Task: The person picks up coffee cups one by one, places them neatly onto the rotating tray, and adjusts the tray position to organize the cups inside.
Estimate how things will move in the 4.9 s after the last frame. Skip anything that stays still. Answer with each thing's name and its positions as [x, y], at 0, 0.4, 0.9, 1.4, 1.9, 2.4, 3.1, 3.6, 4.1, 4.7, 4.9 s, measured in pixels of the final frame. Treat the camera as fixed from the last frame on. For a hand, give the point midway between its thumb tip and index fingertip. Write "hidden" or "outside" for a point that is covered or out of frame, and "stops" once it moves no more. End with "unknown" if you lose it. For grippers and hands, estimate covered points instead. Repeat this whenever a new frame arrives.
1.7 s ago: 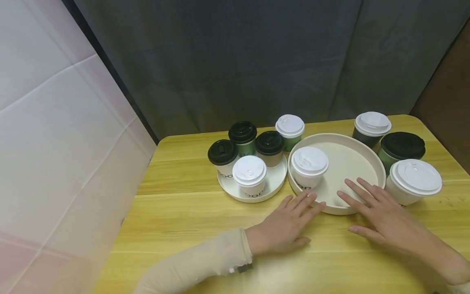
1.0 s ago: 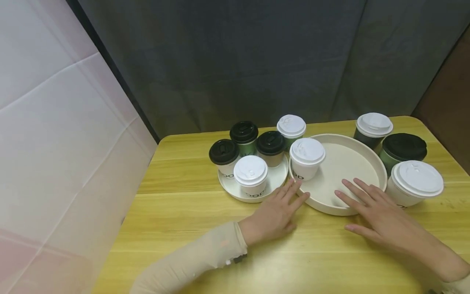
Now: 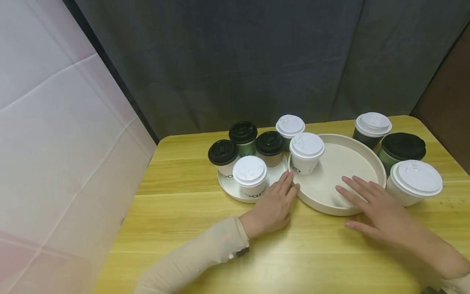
white lettered cup with white lid: [413, 184] [413, 184] [413, 184] [408, 183] [408, 183] [413, 181] [407, 174] [385, 169] [359, 168] [338, 170] [334, 172]
left hand: [283, 197] [297, 192] [343, 188] [371, 188] [380, 192] [383, 192] [380, 190] [361, 186] [339, 185] [319, 188] [314, 189]
right hand: [330, 204] [370, 174] [398, 165] [393, 169] [394, 168] [399, 163] [392, 156] [369, 158] [343, 159] [326, 164] [322, 166]

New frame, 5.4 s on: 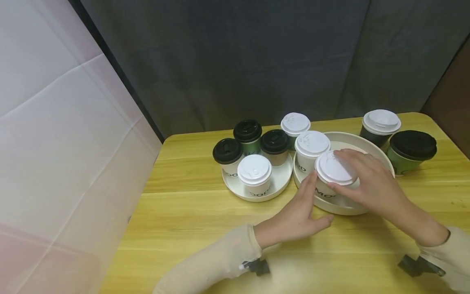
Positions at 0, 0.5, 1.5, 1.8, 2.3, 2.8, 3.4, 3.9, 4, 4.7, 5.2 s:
white lettered cup with white lid: [334, 175] [329, 177] [326, 178] [325, 178] [325, 178] [327, 178] [327, 178] [326, 177] [326, 177] [321, 174] [315, 169]
white lettered cup with white lid: [311, 151] [311, 151] [311, 151] [311, 151] [311, 151] [311, 151] [311, 151] [310, 151] [311, 150] [313, 144] [317, 139]
left hand: [313, 190] [308, 191] [303, 193] [303, 194] [300, 190] [300, 185] [343, 226] [338, 229] [338, 229] [328, 230] [319, 222]
right hand: [322, 170] [318, 173] [313, 175] [312, 174] [313, 175] [337, 168] [352, 192] [354, 199] unknown

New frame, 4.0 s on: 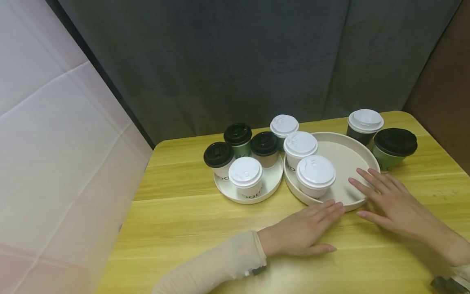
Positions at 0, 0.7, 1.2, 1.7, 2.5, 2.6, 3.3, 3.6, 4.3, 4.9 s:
white lettered cup with white lid: [315, 176] [310, 174] [304, 169] [299, 161] [298, 155] [298, 154] stops
white lettered cup with white lid: [300, 150] [302, 144] [305, 139] [312, 136] [319, 136] [320, 136] stops
left hand: [328, 226] [319, 228] [310, 221] [299, 216] [292, 207] [290, 205] [284, 199] [284, 200] [292, 196] [333, 175]

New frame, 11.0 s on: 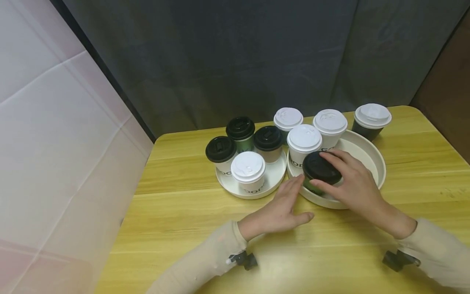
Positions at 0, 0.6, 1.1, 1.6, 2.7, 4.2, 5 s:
white lettered cup with white lid: [303, 146] [303, 146] [303, 146] [303, 146] [304, 144] [312, 132] [315, 131]
green cup with black lid: [320, 173] [318, 173] [318, 173] [319, 173] [319, 173] [306, 161] [306, 159]
white lettered cup with white lid: [329, 130] [329, 130] [329, 130] [329, 130] [330, 130] [345, 132] [348, 133]
left hand: [297, 192] [294, 193] [293, 189] [290, 180] [329, 226] [307, 210] [306, 206]
right hand: [306, 169] [304, 170] [303, 169] [315, 163] [344, 188] [338, 187] [343, 180]

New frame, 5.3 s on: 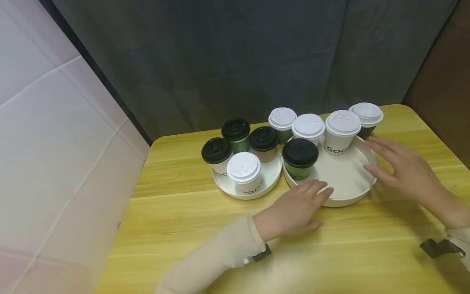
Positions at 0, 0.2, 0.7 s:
left hand: [316, 204] [329, 196] [356, 162]
right hand: [352, 154] [363, 137] [361, 116]

